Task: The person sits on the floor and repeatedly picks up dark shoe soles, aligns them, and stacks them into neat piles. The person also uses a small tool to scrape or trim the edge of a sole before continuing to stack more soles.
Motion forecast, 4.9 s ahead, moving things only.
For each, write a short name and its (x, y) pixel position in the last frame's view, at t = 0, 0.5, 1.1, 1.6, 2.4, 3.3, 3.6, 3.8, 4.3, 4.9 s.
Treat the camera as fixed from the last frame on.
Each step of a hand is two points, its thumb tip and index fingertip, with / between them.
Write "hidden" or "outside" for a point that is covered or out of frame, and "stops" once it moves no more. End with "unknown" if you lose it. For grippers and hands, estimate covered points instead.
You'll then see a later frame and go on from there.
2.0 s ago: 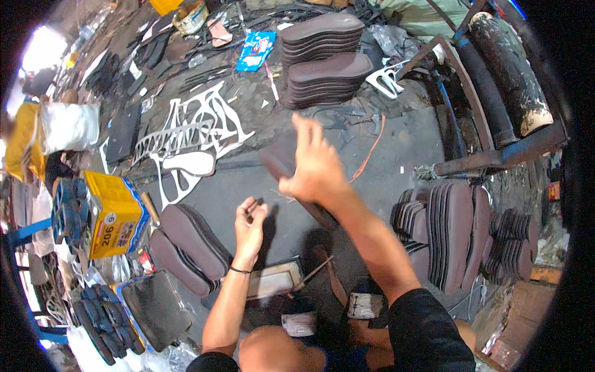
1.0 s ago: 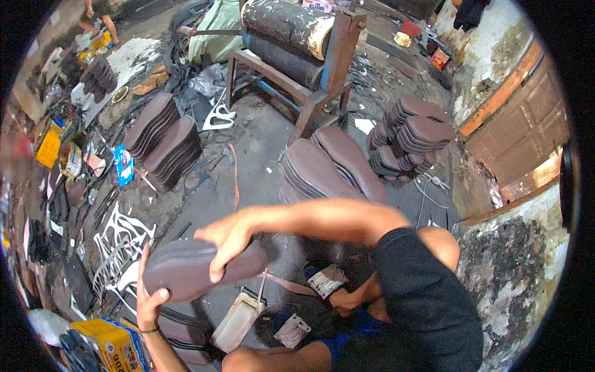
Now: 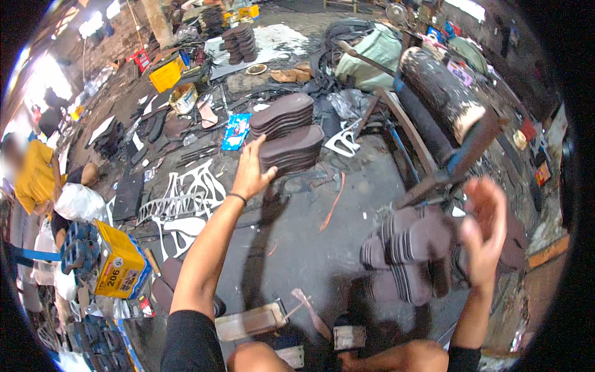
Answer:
stack of brown shoe soles: (282, 112) (291, 114) (309, 211) (286, 263) (287, 262) (441, 282) (433, 265) (428, 281) stops
stack of brown shoe soles: (173, 272) (173, 272) (173, 272) (173, 272) (173, 272) (173, 272) (173, 272) (173, 272) (173, 272) (189, 286)
stack of brown shoe soles: (163, 294) (163, 294) (163, 294) (163, 294) (163, 294) (163, 294) (163, 294) (163, 294) (163, 294) (184, 303)
left hand: (276, 170)/(260, 136) (273, 143)/(270, 112) (311, 270)/(283, 238) (291, 298)/(278, 241) (259, 281)/(243, 242) (424, 296)/(390, 275) (419, 279)/(373, 258) (354, 293)/(329, 262) (159, 289)/(146, 282) (193, 313)/(190, 315)
right hand: (466, 220)/(481, 181) (377, 295)/(376, 263) (291, 221)/(319, 209) (283, 284)/(300, 248) (300, 284)/(309, 253) (478, 271)/(473, 259) (473, 250)/(464, 243) (505, 260)/(506, 245) (281, 240)/(279, 192) (201, 288)/(221, 279)

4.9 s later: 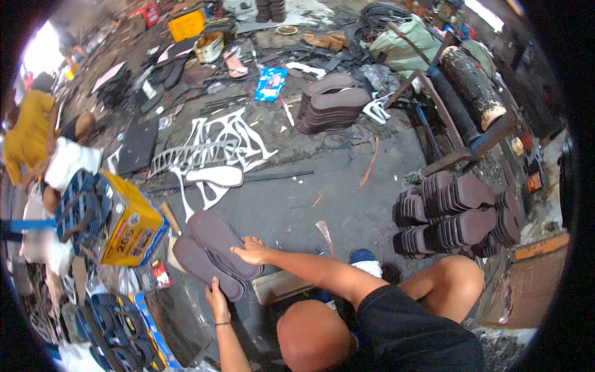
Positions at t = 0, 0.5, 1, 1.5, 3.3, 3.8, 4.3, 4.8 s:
stack of brown shoe soles: (338, 100) (347, 103) (343, 108) (348, 113) (282, 185) (337, 206) (329, 214) (342, 189)
stack of brown shoe soles: (329, 86) (329, 86) (329, 95) (331, 103) (239, 188) stops
left hand: (216, 277)/(208, 280) (280, 138)/(270, 129) (310, 77)/(299, 89) (319, 91)/(322, 108) (242, 200)/(217, 190) (353, 217)/(352, 170) (344, 226)/(337, 172) (321, 240)/(308, 211)
right hand: (229, 247)/(246, 237) (343, 103)/(343, 116) (361, 104)/(343, 116) (353, 109)/(337, 115) (281, 193)/(300, 185) (332, 232)/(360, 205) (332, 242)/(356, 212) (345, 198)/(365, 186)

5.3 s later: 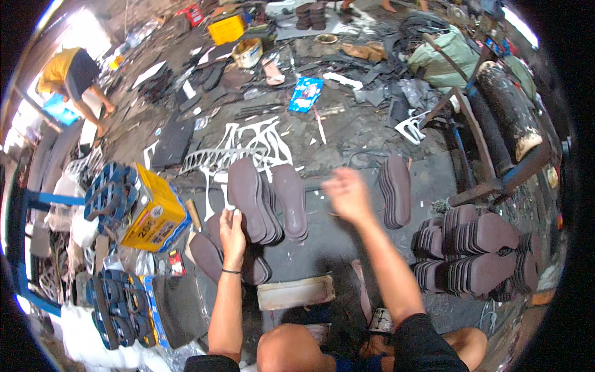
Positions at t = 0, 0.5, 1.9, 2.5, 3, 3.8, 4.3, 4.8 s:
stack of brown shoe soles: (396, 190) (396, 190) (396, 190) (407, 190) (417, 200) stops
stack of brown shoe soles: (249, 197) (277, 187) (353, 219) (387, 186) (399, 195) stops
stack of brown shoe soles: (289, 201) (289, 201) (289, 201) (289, 201) (289, 201) (351, 228) (339, 238) (406, 169)
left hand: (241, 211)/(232, 207) (283, 212)/(270, 203) (335, 222)/(318, 194) (382, 190)/(360, 188) (300, 203)/(298, 190) (346, 257)/(351, 196) (312, 243)/(317, 194) (382, 167)/(371, 162)
right hand: (333, 188)/(342, 178) (280, 203)/(307, 195) (345, 247)/(370, 225) (412, 194)/(407, 197) (330, 196)/(340, 190) (333, 250)/(362, 221) (343, 262)/(354, 230) (435, 168)/(429, 173)

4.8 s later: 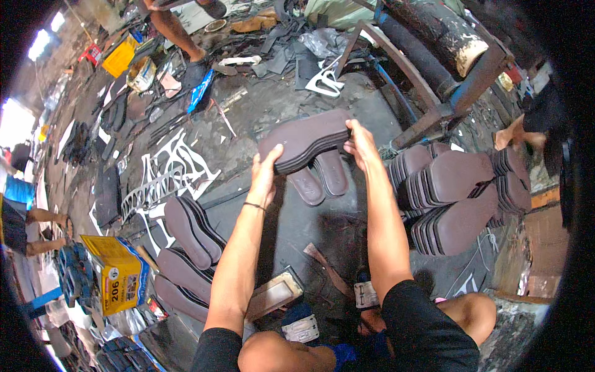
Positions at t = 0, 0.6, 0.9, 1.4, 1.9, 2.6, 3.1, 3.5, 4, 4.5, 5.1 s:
stack of brown shoe soles: (192, 232) (191, 219) (192, 233) (245, 240) (254, 243) (278, 244) (314, 174) (322, 165) stops
stack of brown shoe soles: (186, 272) (186, 272) (186, 272) (186, 272) (186, 272) (186, 272) (186, 272) (186, 272) (183, 284) (182, 277) (174, 291)
stack of brown shoe soles: (179, 298) (179, 298) (179, 298) (179, 298) (179, 298) (179, 298) (179, 298) (179, 298) (182, 297) (188, 290) (190, 289)
left hand: (277, 150)/(269, 147) (180, 243)/(169, 238) (180, 244)/(186, 248) (231, 261)/(200, 227) (254, 272)/(207, 219) (243, 243)/(239, 216) (290, 178)/(270, 184) (243, 263)/(220, 253) (194, 303)/(199, 303) (199, 292)/(198, 298) (195, 296)/(196, 293)
right hand: (344, 122)/(341, 129) (186, 242)/(213, 222) (189, 253)/(210, 233) (261, 264)/(266, 223) (276, 264)/(278, 225) (307, 243)/(299, 212) (348, 140)/(359, 142) (272, 214)/(278, 199) (197, 287)/(217, 260) (230, 275)/(226, 241) (219, 228)/(228, 203)

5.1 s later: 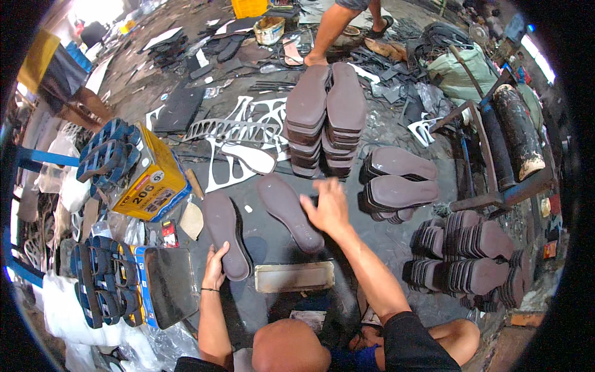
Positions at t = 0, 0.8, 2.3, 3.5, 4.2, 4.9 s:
stack of brown shoe soles: (289, 212) (289, 212) (292, 211) (268, 215) stops
stack of brown shoe soles: (226, 234) (233, 230) (228, 262) (242, 222) stops
stack of brown shoe soles: (346, 99) (346, 99) (346, 99) (341, 105) (350, 159) (342, 227)
left hand: (228, 244)/(223, 242) (233, 248)/(221, 224) (241, 285)/(207, 274) (298, 112)/(295, 112) (303, 109)/(291, 116) (333, 201)/(329, 175)
right hand: (305, 195)/(321, 179) (257, 199)/(256, 169) (309, 235)/(324, 202) (344, 110)/(353, 127) (357, 213)/(384, 174) (350, 265)/(373, 231)

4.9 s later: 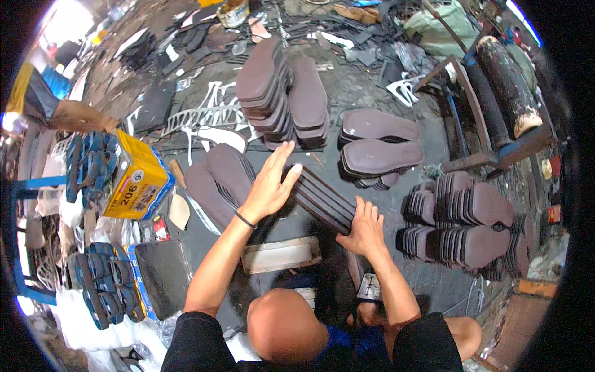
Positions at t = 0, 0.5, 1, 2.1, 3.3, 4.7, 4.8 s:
stack of brown shoe soles: (322, 199) (237, 175) (223, 176) stops
stack of brown shoe soles: (259, 73) (259, 73) (259, 73) (182, 110) (171, 115) (316, 204) (315, 202)
left hand: (305, 172)/(300, 146) (189, 187)/(197, 180) (177, 159)/(165, 156) (220, 122)/(191, 115) (195, 123)/(184, 124) (297, 230)/(284, 163) (297, 227)/(286, 161)
right hand: (340, 237)/(360, 200) (271, 161)/(277, 145) (272, 145)/(282, 134) (309, 223)/(318, 208) (309, 219)/(316, 203) (325, 230)/(343, 195) (324, 230)/(343, 195)

